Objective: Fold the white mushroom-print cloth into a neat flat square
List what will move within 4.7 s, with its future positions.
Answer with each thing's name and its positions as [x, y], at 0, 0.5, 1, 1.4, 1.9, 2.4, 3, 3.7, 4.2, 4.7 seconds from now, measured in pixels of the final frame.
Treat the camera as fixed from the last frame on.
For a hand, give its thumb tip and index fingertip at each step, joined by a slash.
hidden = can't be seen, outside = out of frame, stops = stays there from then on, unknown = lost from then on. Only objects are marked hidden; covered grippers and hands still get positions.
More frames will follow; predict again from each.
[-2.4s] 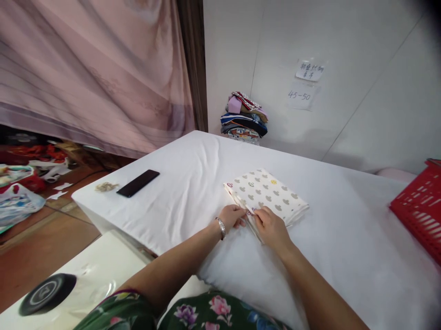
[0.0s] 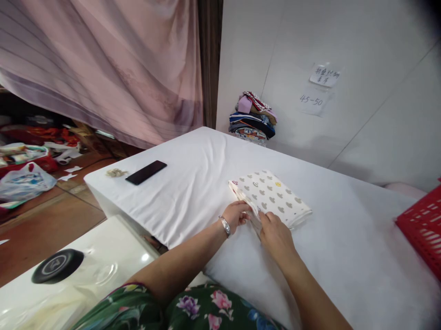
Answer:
left hand: [253, 207]/[251, 205] [242, 186]/[240, 188] [238, 181]/[236, 187] [237, 183]/[233, 188] [232, 185]/[235, 182] [235, 190]/[241, 190] [237, 194]/[243, 195] [238, 197]/[245, 196] [240, 196]/[246, 197] [236, 198]/[245, 196]
right hand: [268, 227]/[259, 217] [267, 224]/[260, 223] [267, 225]/[260, 224] [268, 226]/[260, 224] [259, 222]/[258, 221] [259, 219]/[258, 217] [291, 208]/[287, 209] [264, 217]/[263, 217] [259, 221]/[258, 224] [265, 221]/[260, 220]

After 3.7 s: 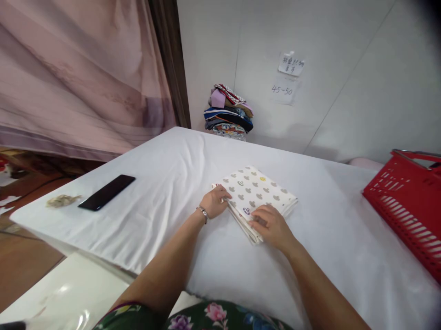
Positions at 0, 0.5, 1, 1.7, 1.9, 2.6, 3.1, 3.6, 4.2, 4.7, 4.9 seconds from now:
left hand: [225, 202]/[232, 199] [226, 201]/[232, 200] [223, 203]/[231, 200] [224, 201]/[229, 201] [222, 200]/[227, 199] [228, 192]/[225, 199] [229, 198]/[226, 199] [227, 200]/[224, 199] [227, 199]/[223, 200] [223, 192]/[226, 192] [223, 192]/[226, 192]
right hand: [253, 220]/[253, 219] [249, 224]/[248, 227] [255, 223]/[250, 223] [256, 227]/[248, 228] [258, 228]/[248, 227] [252, 226]/[247, 221] [254, 226]/[249, 227] [254, 231]/[247, 227] [221, 222]/[225, 196] [230, 226]/[227, 201] [245, 194]/[245, 181]

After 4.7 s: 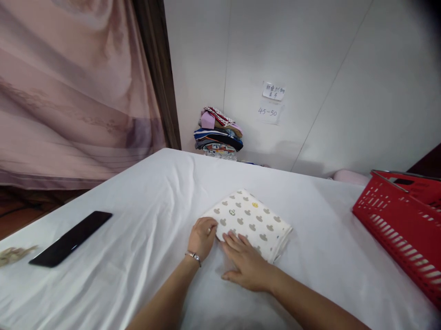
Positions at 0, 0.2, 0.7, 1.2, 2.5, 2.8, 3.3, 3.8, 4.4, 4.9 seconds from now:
left hand: [214, 226]/[218, 226] [214, 226]/[218, 226] [211, 222]/[205, 211] [222, 194]/[216, 184] [222, 237]/[214, 229] [220, 237]/[213, 222] [229, 241]/[227, 221] [238, 229]/[233, 212] [236, 222]/[228, 207] [236, 223]/[228, 207]
right hand: [223, 273]/[219, 239] [239, 228]/[238, 211] [260, 213]/[262, 204] [271, 228]/[275, 217] [255, 248]/[253, 230] [272, 239]/[270, 227] [261, 240]/[261, 223] [253, 223]/[253, 209] [238, 208]/[240, 197] [230, 207]/[231, 197]

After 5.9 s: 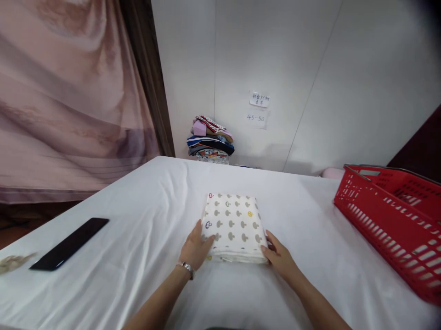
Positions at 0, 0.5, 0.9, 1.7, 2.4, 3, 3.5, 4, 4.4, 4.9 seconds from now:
left hand: [211, 236]/[201, 221] [199, 233]/[194, 219] [238, 247]/[236, 229] [247, 267]/[247, 238] [233, 245]/[231, 225] [199, 234]/[195, 228] [201, 233]/[196, 231] [199, 236]/[193, 226] stops
right hand: [264, 244]/[265, 230] [260, 262]/[257, 245] [268, 223]/[266, 215] [259, 205]/[253, 202] [247, 213]/[245, 200] [233, 274]/[227, 252] [240, 270]/[229, 254] [240, 271]/[229, 255] [210, 224]/[208, 208] [204, 214]/[206, 203]

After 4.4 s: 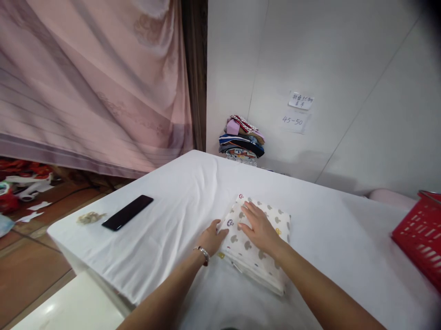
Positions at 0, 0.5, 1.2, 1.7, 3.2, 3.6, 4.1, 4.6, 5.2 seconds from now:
white mushroom-print cloth: [257, 236] [256, 236] [254, 237] [251, 226] [255, 237] stops
left hand: [226, 229]/[220, 222] [224, 230]/[221, 222] [224, 230]/[220, 223] [230, 199]/[227, 193] [227, 225]/[219, 230] [224, 224]/[218, 230] [226, 221]/[220, 223] [222, 220]/[219, 224] [226, 215]/[222, 218]
right hand: [241, 224]/[239, 207] [232, 211]/[235, 201] [243, 200]/[249, 199] [263, 197]/[268, 204] [288, 254]/[291, 244] stops

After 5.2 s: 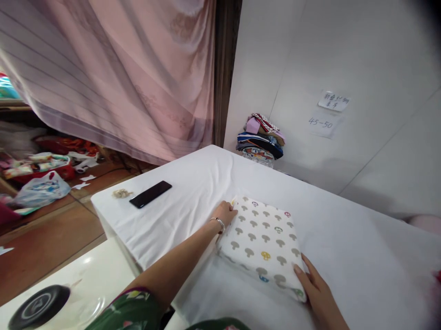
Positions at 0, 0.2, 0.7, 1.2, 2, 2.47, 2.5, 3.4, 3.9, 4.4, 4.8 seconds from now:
left hand: [235, 210]/[232, 212] [233, 210]/[230, 212] [236, 207]/[232, 210] [232, 227]/[225, 228] [233, 222]/[227, 223] [231, 219]/[226, 226] [231, 220]/[226, 226] [233, 216]/[227, 224] [225, 229]/[221, 240] [225, 230]/[222, 241] [226, 240]/[218, 245]
right hand: [297, 262]/[300, 254] [296, 262]/[299, 253] [297, 261]/[299, 253] [297, 263]/[299, 254] [297, 263]/[300, 255] [297, 262]/[299, 254] [297, 262]/[299, 254] [297, 265]/[299, 255] [297, 264]/[300, 255] [297, 266]/[299, 255] [279, 237]/[280, 223]

